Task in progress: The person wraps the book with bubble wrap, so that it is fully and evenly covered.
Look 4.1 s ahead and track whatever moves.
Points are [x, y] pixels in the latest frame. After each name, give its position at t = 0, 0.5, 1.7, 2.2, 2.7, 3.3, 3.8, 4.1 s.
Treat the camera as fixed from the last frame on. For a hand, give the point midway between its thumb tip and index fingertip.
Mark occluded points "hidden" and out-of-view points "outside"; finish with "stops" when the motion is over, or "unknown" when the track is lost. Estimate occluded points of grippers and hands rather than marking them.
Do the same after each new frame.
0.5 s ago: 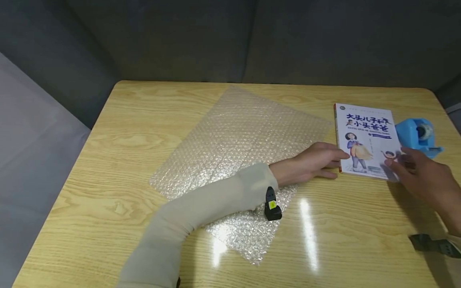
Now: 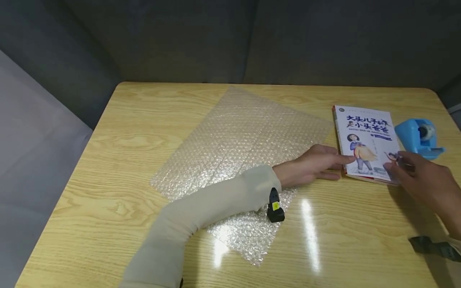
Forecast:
white illustrated children's book: [370, 143] [367, 146] [372, 147] [358, 147] [350, 147] [347, 147] stops
left hand: [356, 160] [361, 161] [346, 160] [326, 159] [315, 152] [315, 146] stops
right hand: [397, 157] [394, 162] [406, 143] [387, 141] [377, 139] [379, 144] stops

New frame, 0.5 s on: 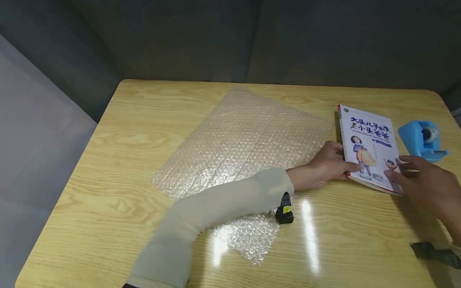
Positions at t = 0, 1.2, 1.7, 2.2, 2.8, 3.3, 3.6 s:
white illustrated children's book: [370, 147] [375, 148] [361, 148] [352, 148] [350, 148] stops
left hand: [364, 162] [348, 161] [328, 159] [317, 153] [318, 146] stops
right hand: [396, 163] [409, 144] [390, 142] [380, 140] [382, 146] stops

